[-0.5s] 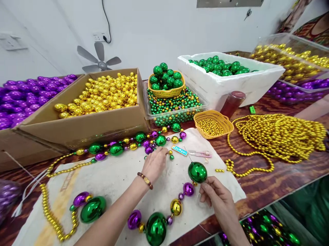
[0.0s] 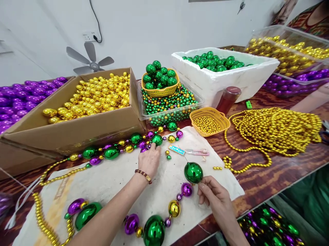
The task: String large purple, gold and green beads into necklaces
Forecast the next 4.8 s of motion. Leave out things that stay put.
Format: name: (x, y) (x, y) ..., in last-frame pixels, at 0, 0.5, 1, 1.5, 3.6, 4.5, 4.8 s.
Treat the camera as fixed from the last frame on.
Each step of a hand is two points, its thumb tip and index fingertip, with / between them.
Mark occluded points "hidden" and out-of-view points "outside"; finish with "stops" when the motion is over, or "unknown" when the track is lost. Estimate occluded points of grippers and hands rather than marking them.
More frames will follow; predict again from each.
long beading needle: (186, 159) (175, 165) (176, 165) (187, 159) (179, 156) (176, 162) (184, 158)
large green bead: (193, 172) (189, 182) (191, 181) (196, 167) (185, 167) stops
small purple bead: hidden (165, 154) (164, 154) (182, 152) (183, 184) stops
large gold bead: hidden hidden hidden hidden (149, 129) (161, 139) (184, 159)
left hand: (156, 152)/(159, 153) (163, 154)/(168, 150) (162, 153)/(169, 150) (180, 150)/(182, 149) (146, 127)/(152, 123) (158, 139)/(161, 131) (176, 162)/(179, 148)
right hand: (201, 183)/(201, 191) (201, 190)/(199, 198) (203, 190)/(202, 198) (204, 174)/(205, 180) (189, 170)/(185, 174) (187, 176)/(182, 179) (191, 170)/(186, 173)

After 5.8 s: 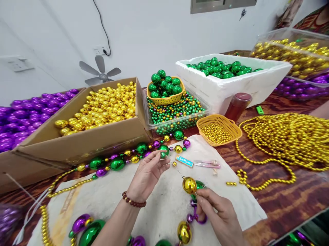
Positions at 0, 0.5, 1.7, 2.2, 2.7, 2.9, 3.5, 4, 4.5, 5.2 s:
long beading needle: (179, 174) (174, 172) (172, 173) (176, 162) (178, 162) (177, 162) (168, 169) (164, 172) stops
large gold bead: (189, 185) (187, 186) (184, 188) (188, 181) (189, 185) (189, 185) (185, 191) (182, 193) stops
small green bead: (161, 154) (161, 157) (157, 156) (181, 169) (183, 173) (182, 173) (177, 180) (173, 183) stops
left hand: (162, 155)/(165, 151) (159, 156)/(162, 151) (156, 155)/(160, 150) (149, 164)/(149, 160) (150, 163)/(147, 162) (151, 166)/(149, 163) (146, 160)/(149, 153) (147, 156)/(150, 154) stops
right hand: (200, 197)/(193, 199) (197, 199)/(190, 198) (195, 201)/(190, 202) (196, 193)/(192, 196) (196, 195)/(193, 199) (196, 197)/(192, 201) (193, 201)/(190, 207) (192, 204)/(188, 210) (192, 203)/(188, 210) (193, 206)/(189, 213)

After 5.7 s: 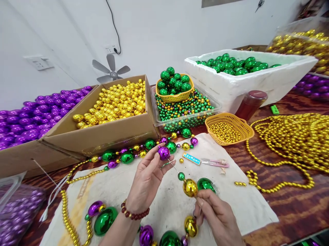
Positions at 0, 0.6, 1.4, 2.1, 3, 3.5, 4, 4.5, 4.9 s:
long beading needle: (175, 168) (185, 170) (190, 168) (168, 160) (202, 154) (199, 146) (203, 148) (224, 134) hidden
unfinished purple, gold and green necklace: (170, 239) (170, 239) (170, 239) (170, 239) outside (173, 243) (172, 242) outside outside
large gold bead: (190, 188) (194, 185) (200, 182) (194, 188) (185, 167) (183, 176) (183, 178) (187, 180) (191, 181)
small green bead: (181, 176) (186, 174) (192, 171) (184, 177) hidden hidden hidden hidden hidden
large purple bead: (163, 153) (180, 163) (185, 161) (175, 168) (193, 150) (195, 163) (186, 170) (192, 169) (188, 175)
small gold bead: (181, 161) (179, 157) (176, 151) (159, 154) hidden hidden hidden hidden hidden
left hand: (159, 154)/(162, 143) (176, 166)/(180, 153) (176, 153)/(178, 150) (157, 151)/(164, 148) (197, 136)/(200, 131) (202, 149)/(202, 147) (194, 158)/(196, 164) (203, 157)/(204, 162) (218, 163)/(220, 169)
right hand: (201, 198)/(196, 205) (203, 195)/(198, 200) (209, 190)/(206, 200) (204, 198)/(202, 209) (214, 155)/(207, 154) (202, 146)/(201, 150) (208, 139)/(206, 140) (227, 129)/(223, 130) outside

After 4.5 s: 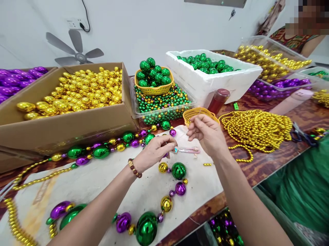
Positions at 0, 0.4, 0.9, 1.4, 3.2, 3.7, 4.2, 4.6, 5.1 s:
long beading needle: (193, 124) (325, 36) (319, 17) outside hidden hidden (152, 153) (141, 170) (130, 183)
unfinished purple, gold and green necklace: (147, 228) (146, 237) (143, 244) outside hidden hidden (144, 228) stops
large gold bead: (163, 167) (164, 171) (165, 176) stops
large purple bead: (166, 154) (163, 159) (159, 165) (157, 170) hidden hidden (151, 191) stops
large green bead: hidden hidden hidden hidden hidden (138, 67) (127, 135) (113, 158) (105, 154)
left hand: (176, 145)/(178, 149) (188, 148)/(190, 153) (176, 154)/(181, 154) (156, 165)/(159, 166) (142, 76)/(138, 78) (147, 62)/(143, 67) (120, 130)/(129, 124) (112, 157)/(117, 152) (93, 150)/(109, 150)
right hand: (196, 119)/(193, 120) (295, 62)/(300, 63) (286, 48)/(286, 51) (268, 36)/(277, 35) (140, 137)/(141, 133) unknown

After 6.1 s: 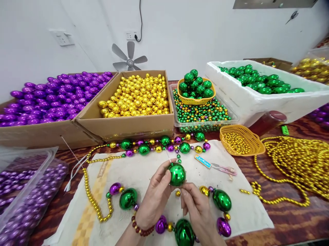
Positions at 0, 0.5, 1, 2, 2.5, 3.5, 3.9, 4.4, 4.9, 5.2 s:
long beading needle: (170, 161) (198, 159) (196, 156) (181, 166) (182, 165) hidden hidden hidden (188, 164) (188, 166)
large green bead: (176, 174) (203, 172) (202, 173) (190, 176) (191, 175) (197, 176) stops
small purple bead: hidden hidden hidden (171, 151) (184, 165) hidden hidden hidden hidden hidden
large gold bead: hidden hidden hidden hidden hidden hidden hidden (167, 105) (176, 142) (176, 142)
left hand: (171, 171)/(174, 159) (170, 163)/(173, 162) (176, 154)/(179, 154) (170, 152)/(172, 146) (182, 160)/(184, 159) (165, 102)/(167, 103) (169, 98)/(168, 96) (170, 104)/(171, 97) (172, 140)/(176, 140) (172, 140)/(177, 139)
right hand: (184, 191)/(178, 193) (206, 185)/(204, 189) (206, 184)/(205, 190) (199, 188)/(196, 193) (200, 184)/(196, 189) unknown

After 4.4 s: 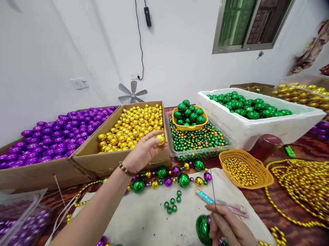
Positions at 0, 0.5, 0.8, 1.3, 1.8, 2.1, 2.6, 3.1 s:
long beading needle: hidden (187, 206) (188, 209) (187, 206) (182, 185) (186, 188) (190, 186) (182, 205)
large gold bead: (160, 139) (171, 179) (172, 179) (176, 185) (189, 202) (195, 208) (199, 208) (193, 221)
small green bead: hidden hidden hidden hidden hidden (172, 208) (168, 195) (165, 182)
left hand: (162, 139)/(164, 132) (167, 176)/(172, 175) (167, 177)/(172, 175) (172, 186)/(176, 175) (185, 200)/(188, 187) (172, 197)/(174, 194) (176, 198)/(177, 199) (164, 181)/(167, 176)

